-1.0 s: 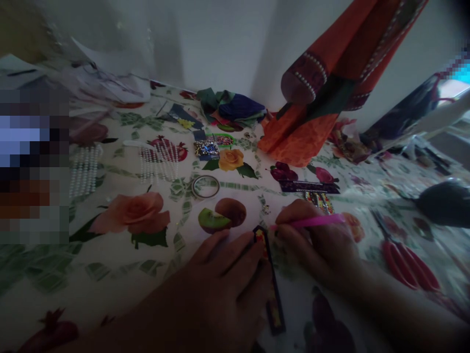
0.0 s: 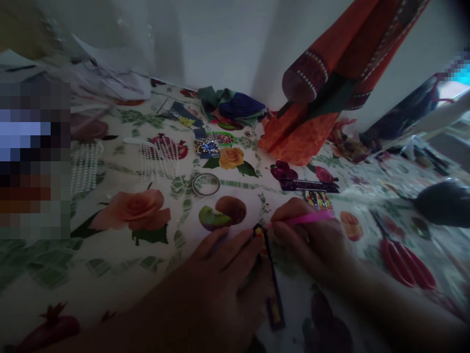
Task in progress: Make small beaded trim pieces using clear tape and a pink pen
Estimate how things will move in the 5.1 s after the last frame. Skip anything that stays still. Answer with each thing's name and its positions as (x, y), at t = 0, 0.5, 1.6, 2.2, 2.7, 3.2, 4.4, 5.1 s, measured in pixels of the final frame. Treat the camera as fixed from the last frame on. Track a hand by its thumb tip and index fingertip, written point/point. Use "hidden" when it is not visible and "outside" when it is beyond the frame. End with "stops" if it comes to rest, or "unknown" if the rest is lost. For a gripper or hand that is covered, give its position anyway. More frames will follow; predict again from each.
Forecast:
pink pen: (301, 220) (301, 216) (306, 198) (309, 214) (304, 217) (303, 217) (302, 212) (309, 214)
right hand: (278, 227)/(276, 230) (280, 225)/(279, 230) (286, 206)/(283, 208) (281, 224)/(278, 223) (277, 225)/(274, 224) (277, 225)/(273, 224) (277, 223)/(275, 224) (281, 223)/(280, 228)

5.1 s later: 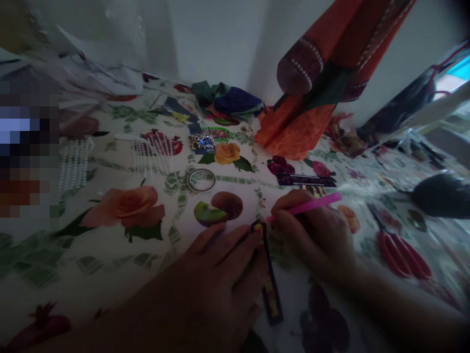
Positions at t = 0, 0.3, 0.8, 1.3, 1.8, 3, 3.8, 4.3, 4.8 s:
pink pen: (305, 207) (306, 199) (296, 205) (316, 188) (300, 193) (309, 206) (297, 209) (316, 211) (312, 220)
right hand: (277, 217)/(276, 222) (281, 205)/(279, 212) (270, 217)/(269, 218) (288, 195)/(285, 199) (277, 201)/(273, 200) (280, 214)/(279, 218) (272, 219)/(271, 224) (284, 219)/(283, 222) (286, 227)/(282, 232)

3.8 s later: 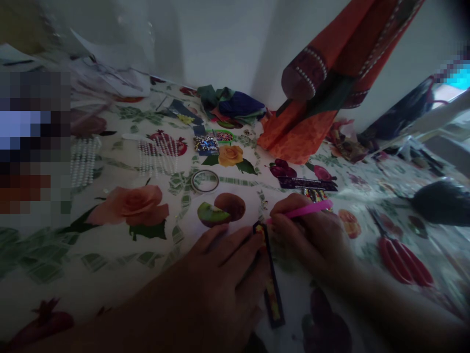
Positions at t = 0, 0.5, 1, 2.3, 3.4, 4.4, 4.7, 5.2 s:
pink pen: (300, 212) (319, 214) (315, 223) (303, 221) (317, 204) (308, 195) (316, 205) (307, 215)
left hand: (269, 297)/(275, 259) (263, 293)/(274, 253) (260, 296)/(276, 254) (264, 293)/(272, 246) (261, 293)/(270, 251) (262, 292)/(270, 249) (259, 287)/(269, 247) (260, 294)/(271, 250)
right hand: (275, 220)/(274, 226) (287, 221)/(286, 224) (289, 229)/(285, 234) (275, 228)/(273, 231) (289, 209)/(287, 212) (284, 203)/(282, 202) (287, 210)/(285, 214) (279, 224)/(279, 228)

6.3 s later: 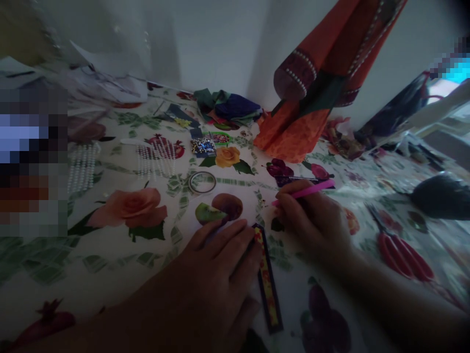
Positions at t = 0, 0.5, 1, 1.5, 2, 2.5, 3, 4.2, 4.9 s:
pink pen: (303, 192) (299, 194) (301, 193) (298, 194) (304, 193) (304, 213) (298, 213) (298, 193) (297, 194)
left hand: (258, 284)/(265, 245) (261, 290)/(268, 248) (260, 288)/(266, 247) (260, 286)/(268, 245) (260, 289)/(268, 248) (259, 291)/(267, 248) (259, 290)/(267, 246) (262, 291)/(269, 246) (262, 293)/(268, 248)
right hand: (281, 199)/(279, 200) (278, 201)/(274, 203) (280, 201)/(276, 200) (278, 202)/(274, 201) (281, 201)/(279, 200) (278, 223)/(276, 227) (275, 221)/(275, 229) (277, 201)/(273, 201) (276, 203)/(273, 203)

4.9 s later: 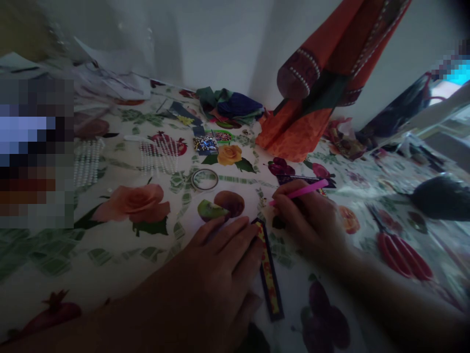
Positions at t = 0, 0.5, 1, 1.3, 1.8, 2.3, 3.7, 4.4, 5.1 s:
pink pen: (299, 192) (303, 191) (301, 193) (299, 193) (311, 201) (304, 207) (347, 225) (341, 213) (337, 203)
left hand: (264, 288)/(269, 245) (263, 287)/(269, 244) (264, 288)/(269, 245) (263, 289)/(270, 244) (261, 287)/(271, 243) (260, 290)/(269, 242) (256, 287)/(274, 249) (253, 291)/(271, 250) (246, 278)/(262, 245)
right hand: (278, 200)/(275, 200) (280, 199)/(278, 200) (279, 201)/(275, 201) (278, 201)/(275, 203) (284, 206)/(283, 212) (278, 215)/(279, 224) (304, 226)/(300, 233) (298, 222)/(308, 232) (299, 213)/(298, 219)

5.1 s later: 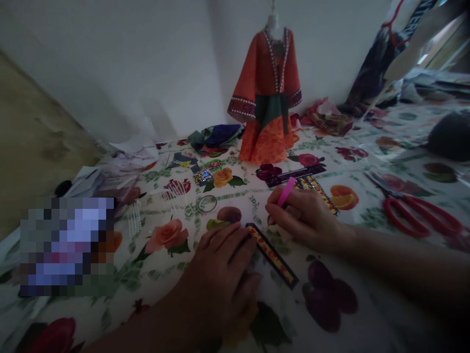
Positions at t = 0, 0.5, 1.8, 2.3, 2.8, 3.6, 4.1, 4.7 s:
pink pen: (283, 197) (282, 187) (278, 205) stops
thin roll of clear tape: (208, 204) (208, 204) (208, 204) (208, 204) (208, 207) (253, 256) stops
left hand: (250, 269)/(259, 242) (252, 268)/(258, 241) (254, 272)/(260, 250) (208, 215)/(211, 197) (208, 214)/(212, 218) (243, 268)/(246, 269) (243, 263)/(250, 264) (247, 265)/(259, 259)
right hand: (269, 210)/(272, 215) (267, 190)/(275, 206) (294, 208)/(276, 207) (276, 217)/(275, 223) (270, 219)/(272, 225) (260, 273)/(256, 269) (257, 262)/(260, 261) (260, 257)/(266, 255)

